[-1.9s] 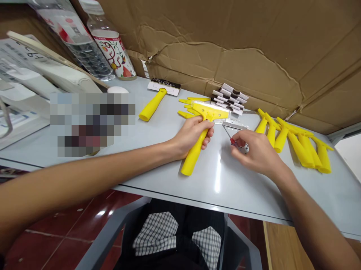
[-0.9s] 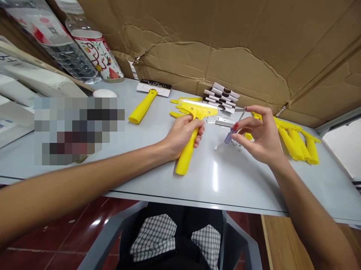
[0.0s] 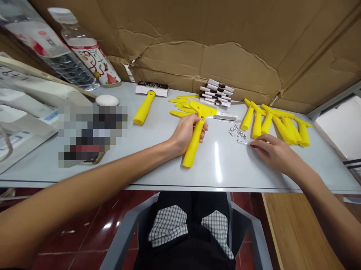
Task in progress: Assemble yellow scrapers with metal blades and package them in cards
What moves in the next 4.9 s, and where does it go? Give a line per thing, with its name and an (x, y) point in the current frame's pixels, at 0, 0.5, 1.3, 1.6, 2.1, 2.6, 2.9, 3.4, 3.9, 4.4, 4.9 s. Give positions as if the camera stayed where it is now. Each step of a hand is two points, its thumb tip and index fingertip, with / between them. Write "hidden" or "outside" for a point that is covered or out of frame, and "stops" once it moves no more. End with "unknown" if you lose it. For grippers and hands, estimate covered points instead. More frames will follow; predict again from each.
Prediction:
left hand: (202, 119)/(203, 123) (211, 121)/(205, 112) (217, 124)/(206, 117) (208, 118)/(201, 115) (207, 121)/(206, 113) (210, 124)/(208, 116) (211, 125)/(209, 117) (212, 122)/(210, 113) (214, 123)/(210, 112) (216, 124)/(212, 115) (213, 121)/(210, 117)
right hand: (257, 148)/(251, 145) (254, 145)/(247, 140) (243, 143)/(239, 141) (240, 123)/(234, 125) (238, 123)/(231, 124) (233, 129)/(229, 131) (231, 129)/(227, 132) (227, 112)/(227, 114) (219, 115)/(221, 117) (217, 118)/(221, 118) (223, 113)/(224, 113)

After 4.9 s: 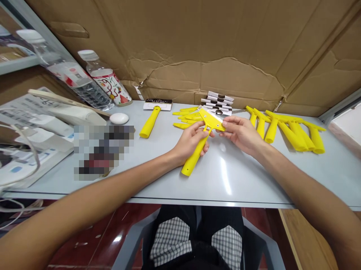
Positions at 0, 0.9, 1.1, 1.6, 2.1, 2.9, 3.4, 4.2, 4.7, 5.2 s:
yellow scraper with metal blade: (201, 142) (201, 141) (201, 141) (200, 141) (200, 139) (206, 131) (208, 151) stops
left hand: (212, 131)/(210, 127) (211, 133)/(209, 127) (211, 133)/(209, 127) (216, 139)/(210, 127) (210, 139)/(209, 126) (204, 140)/(215, 132) (220, 143)/(224, 133) (221, 144)/(219, 136) stops
right hand: (220, 123)/(223, 122) (241, 132)/(240, 134) (238, 133)/(238, 135) (236, 129)/(236, 128) (224, 129)/(228, 131) (223, 127)/(226, 129) (227, 131)/(228, 130) (221, 136)/(220, 135) stops

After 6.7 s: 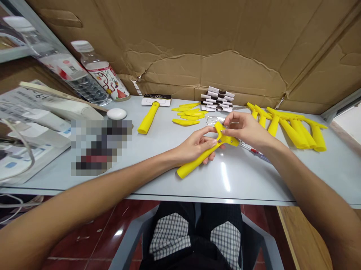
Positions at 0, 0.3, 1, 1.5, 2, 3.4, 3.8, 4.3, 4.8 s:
yellow scraper with metal blade: (208, 151) (207, 151) (202, 140) stops
small screwdriver with clear and red handle: (256, 152) (256, 152) (259, 152) (259, 154) (238, 129) (237, 123) (237, 123) (237, 121) (235, 118)
left hand: (221, 141)/(221, 136) (221, 140)/(221, 135) (211, 127)/(206, 121) (216, 129)/(207, 122) (216, 129)/(207, 122) (217, 131)/(206, 124) (219, 131)/(207, 125) (217, 129)/(204, 122) (217, 129)/(204, 122)
right hand: (220, 134)/(226, 126) (220, 131)/(227, 124) (253, 149)/(259, 147) (254, 154)/(255, 152) (237, 133)/(236, 135) (230, 123)/(230, 125) (231, 127)/(228, 123) (232, 117)/(234, 123) (231, 118)/(235, 120)

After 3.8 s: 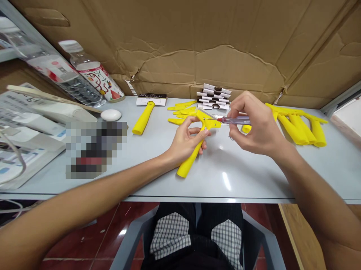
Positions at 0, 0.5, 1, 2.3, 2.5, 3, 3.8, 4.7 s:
right hand: (226, 124)/(222, 120) (227, 114)/(229, 121) (226, 115)/(230, 117) (228, 114)/(236, 118) (230, 117)/(234, 114) (231, 118)/(239, 120) (229, 117)/(227, 112) (228, 119)/(228, 114)

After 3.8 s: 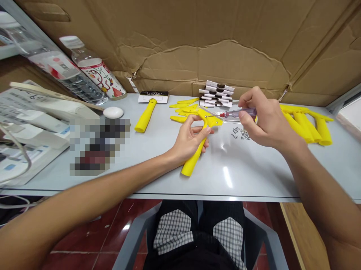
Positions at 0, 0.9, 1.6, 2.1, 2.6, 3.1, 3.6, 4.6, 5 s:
small screwdriver with clear and red handle: (231, 114) (231, 114) (228, 118) (228, 115) (229, 116) (228, 118) (233, 127) (252, 150) (251, 150)
left hand: (216, 127)/(204, 122) (216, 127)/(205, 122) (214, 125)/(203, 123) (214, 126)/(203, 123) (216, 126)/(203, 124) (216, 126)/(203, 124) (218, 130)/(207, 126) (212, 119)/(202, 118) (212, 119)/(203, 119)
right hand: (234, 114)/(232, 109) (232, 116)/(232, 112) (225, 116)/(239, 124) (229, 116)/(231, 118) (231, 119)/(229, 115) (227, 121)/(228, 118) (232, 131)/(222, 124) (256, 149)/(249, 147) (252, 153)/(249, 148)

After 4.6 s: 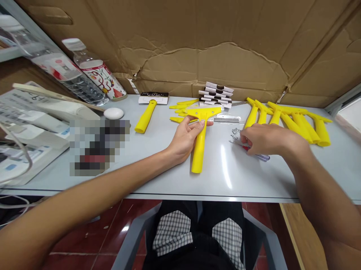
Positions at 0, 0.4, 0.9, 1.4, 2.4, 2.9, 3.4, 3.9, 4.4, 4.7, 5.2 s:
yellow scraper with metal blade: (201, 137) (201, 138) (207, 141) (206, 140) (211, 142) (211, 141) (212, 141) (221, 132) (248, 105) (264, 100) (258, 104)
black and white packaging card: (219, 87) (219, 87) (219, 87) (219, 87) hidden hidden hidden (205, 92) (208, 112) (218, 125) (222, 128)
left hand: (211, 120)/(202, 119) (211, 121)/(203, 120) (214, 127)/(203, 118) (216, 127)/(205, 122) unknown
right hand: (255, 150)/(248, 148) (251, 154)/(248, 149) (217, 133)/(223, 136) (193, 153)/(204, 155) (202, 155)/(208, 142) (202, 156)/(208, 142) (203, 156)/(208, 142) (212, 143)/(216, 131) (237, 109)/(246, 108) (251, 98)/(261, 101) (247, 100)/(254, 105)

